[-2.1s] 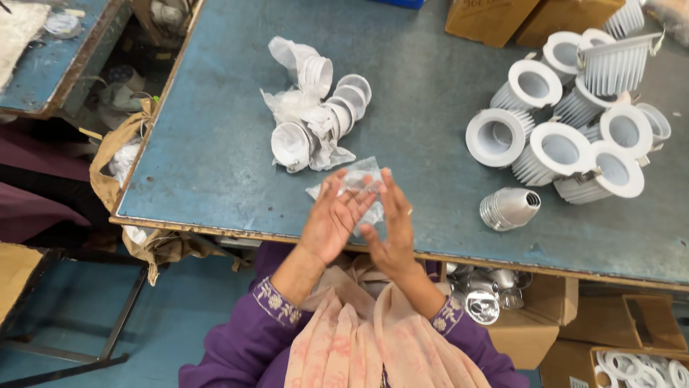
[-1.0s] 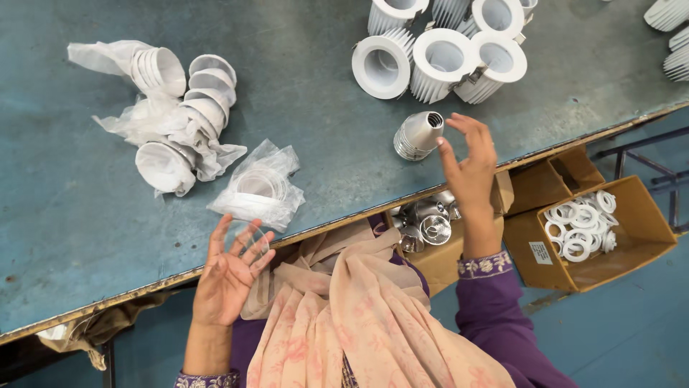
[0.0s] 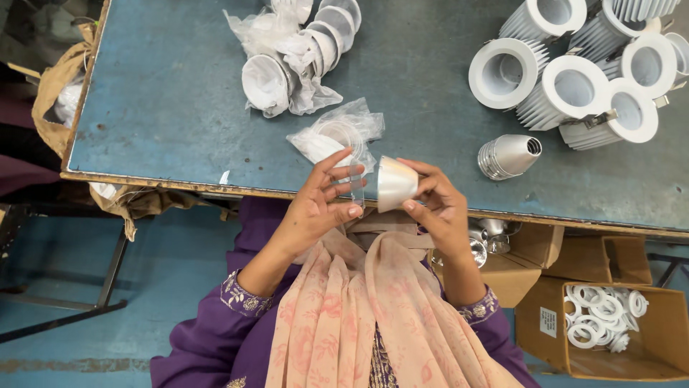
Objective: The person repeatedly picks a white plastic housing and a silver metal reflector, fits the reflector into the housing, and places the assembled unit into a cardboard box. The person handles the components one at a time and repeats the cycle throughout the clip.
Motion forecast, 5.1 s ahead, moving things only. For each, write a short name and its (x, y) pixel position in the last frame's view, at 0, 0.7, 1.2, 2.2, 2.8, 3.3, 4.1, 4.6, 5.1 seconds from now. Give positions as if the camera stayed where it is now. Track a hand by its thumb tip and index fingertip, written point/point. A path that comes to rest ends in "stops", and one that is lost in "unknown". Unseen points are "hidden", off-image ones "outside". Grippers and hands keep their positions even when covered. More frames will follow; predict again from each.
silver cone reflector: (396, 184) (380, 195) (382, 203) (372, 209) (355, 196) (362, 206) (364, 213) (358, 208) (361, 218)
clear round lens: (356, 185) (358, 192) (360, 202) (350, 207) (351, 201) (361, 217) (362, 224) (358, 220) (363, 224)
left hand: (358, 213)/(349, 152) (361, 219)/(361, 162) (361, 227)/(365, 169) (353, 228)/(358, 176) (364, 225)/(370, 192) (359, 224)/(354, 184) (357, 226)/(360, 193) (366, 226)/(367, 200) (365, 221)/(368, 199)
right hand: (407, 203)/(413, 197) (392, 219)/(402, 208) (394, 226)/(404, 217) (386, 233)/(397, 222) (373, 223)/(379, 172) (366, 225)/(375, 190) (362, 228)/(372, 216) (386, 217)/(380, 201) (382, 232)/(378, 201)

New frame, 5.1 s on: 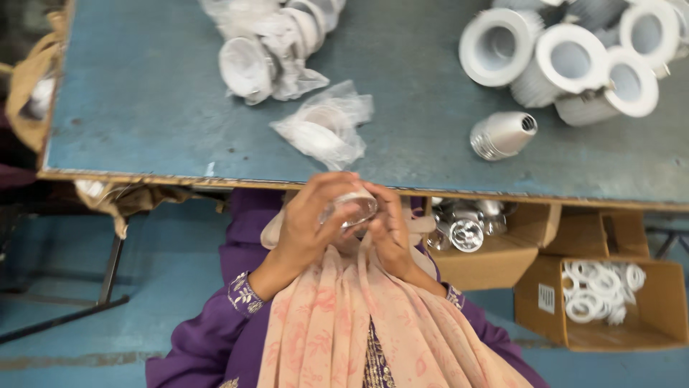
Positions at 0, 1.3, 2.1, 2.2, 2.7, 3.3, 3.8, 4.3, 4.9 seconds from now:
silver cone reflector: (510, 133) (510, 133) (510, 133) (512, 124) (509, 119) (369, 176) (407, 198) (405, 192) (361, 193)
clear round lens: hidden hidden (316, 117) (308, 112) (296, 150) (350, 180) (349, 198) (359, 229) (342, 202)
left hand: (352, 210)/(354, 187) (320, 120)/(311, 87) (332, 135)/(313, 81) (325, 137)/(300, 85) (289, 152)/(287, 115) (354, 216)/(344, 154) (338, 207)/(331, 180) (368, 251)/(373, 199) (346, 233)/(341, 174)
right hand: (372, 220)/(366, 188) (426, 205)/(422, 202) (510, 135)/(537, 118) (505, 129)/(524, 115) (509, 124)/(521, 120) (389, 197)/(397, 188) (432, 185)/(425, 192) (443, 206)/(421, 179) (384, 213)/(389, 207)

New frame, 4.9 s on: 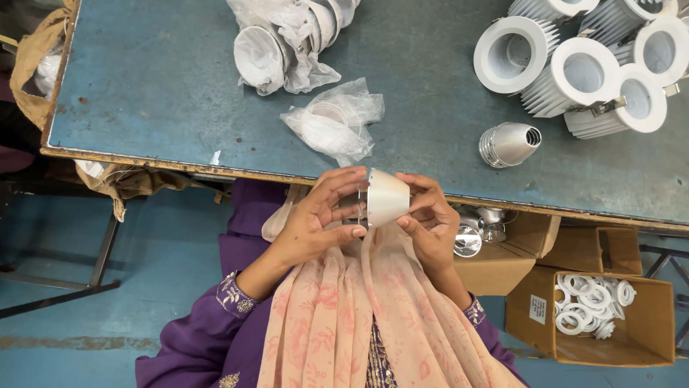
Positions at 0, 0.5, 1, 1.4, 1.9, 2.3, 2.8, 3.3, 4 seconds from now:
silver cone reflector: (388, 198) (381, 205) (380, 212) (393, 191) (379, 192) (378, 197) (377, 200) (372, 199) (375, 207)
clear round lens: (361, 204) (358, 202) (357, 209) (358, 202) (356, 196) (357, 198) (358, 199) (358, 200) (375, 216)
right hand: (400, 219)/(405, 212) (394, 228)/(403, 219) (395, 235)/(405, 228) (406, 209)/(409, 203) (391, 207)/(395, 206) (391, 210)/(397, 209) (390, 213)/(394, 212) (387, 212)/(390, 206) (371, 220)/(378, 186)

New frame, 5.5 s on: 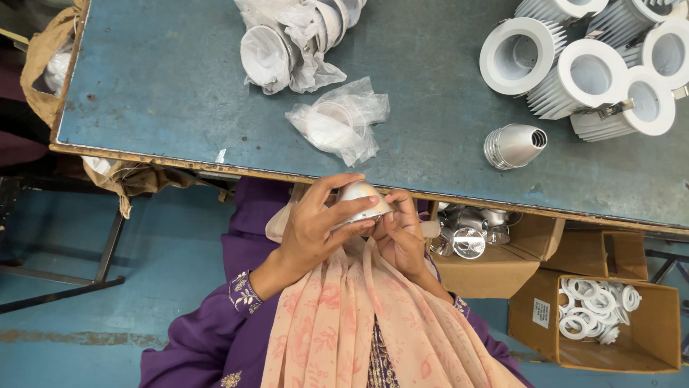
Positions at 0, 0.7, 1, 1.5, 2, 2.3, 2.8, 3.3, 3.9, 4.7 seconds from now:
silver cone reflector: (361, 204) (456, 232) (466, 233) hidden hidden hidden hidden hidden hidden hidden
clear round lens: (362, 217) (453, 231) (465, 236) hidden hidden hidden hidden hidden hidden hidden
silver cone reflector: (520, 144) (520, 144) (520, 144) (520, 144) (520, 144) (520, 144) (518, 129) (528, 130) (538, 139) (570, 188)
clear round lens: hidden hidden hidden hidden (329, 109) (307, 110) (310, 114) (314, 117) (311, 121) (337, 127)
left hand: (367, 225)/(372, 200) (385, 218)/(388, 187) (372, 203)/(373, 177) (353, 120)/(354, 94) (326, 145)/(326, 118) (307, 125)/(303, 99) (310, 138)/(308, 105) (312, 144)/(315, 98) (311, 145)/(312, 101) (349, 100)/(322, 53)
right hand: (392, 213)/(389, 199) (464, 239)/(468, 230) (474, 227)/(477, 223) (466, 211)/(464, 207) (529, 160)/(560, 151) (492, 123)/(554, 118) (496, 126)/(542, 122) (499, 126)/(551, 123) (512, 134)/(566, 134) (570, 199)/(585, 184)

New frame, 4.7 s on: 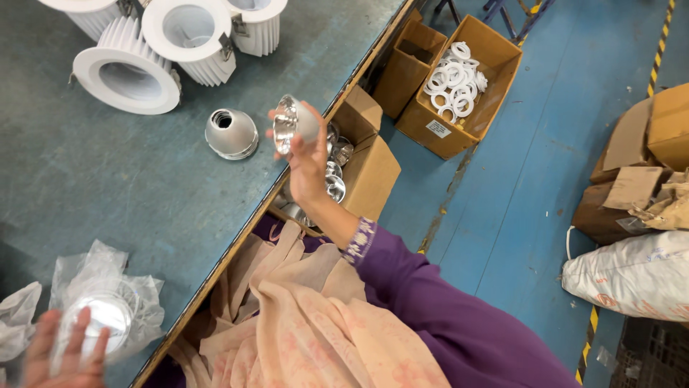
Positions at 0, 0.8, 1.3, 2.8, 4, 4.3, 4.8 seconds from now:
silver cone reflector: (294, 125) (217, 270) (211, 268) (222, 260) (193, 313) (193, 315) (197, 310)
clear round lens: (95, 327) (162, 352) stops
left hand: (53, 318)/outside (118, 381)/(130, 312) (141, 371)/(141, 333) (209, 354)/(140, 312) (217, 351)/(151, 317) stops
right hand: (296, 138)/(301, 106) (244, 248)/(201, 246) (240, 229)/(193, 270) (249, 235)/(202, 229) (206, 321)/(191, 277) (205, 324)/(191, 279) (212, 302)/(200, 270)

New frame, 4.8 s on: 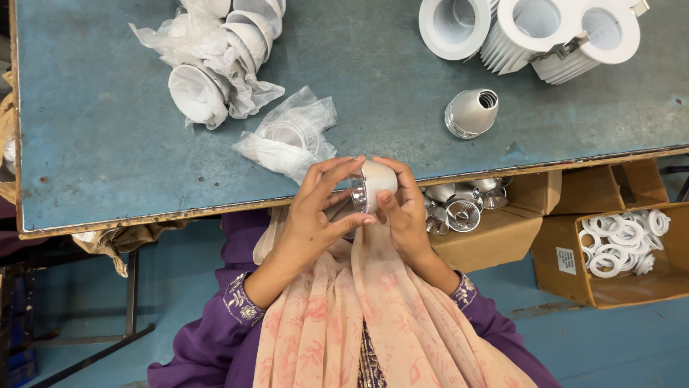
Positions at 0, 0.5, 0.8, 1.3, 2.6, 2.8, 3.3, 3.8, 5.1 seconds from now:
silver cone reflector: (375, 185) (370, 187) (367, 189) (359, 198) (346, 207) (355, 215) (347, 222) (428, 209) hidden
clear round lens: (358, 189) (355, 190) (353, 191) (359, 206) (343, 212) (354, 219) (347, 230) (426, 211) hidden
left hand: (373, 224)/(363, 159) (369, 226)/(358, 160) (367, 226)/(357, 166) (363, 226)/(350, 170) (338, 201)/(333, 178) (357, 210)/(350, 189) (359, 226)/(351, 206) (354, 210)/(352, 181) (287, 166)/(272, 122)
right hand: (383, 190)/(378, 162) (379, 192)/(374, 164) (376, 195)/(369, 163) (360, 208)/(365, 167) (369, 221)/(372, 193) (372, 226)/(373, 195) (365, 235)/(368, 203) (440, 208)/(438, 192) (470, 133)/(490, 117)

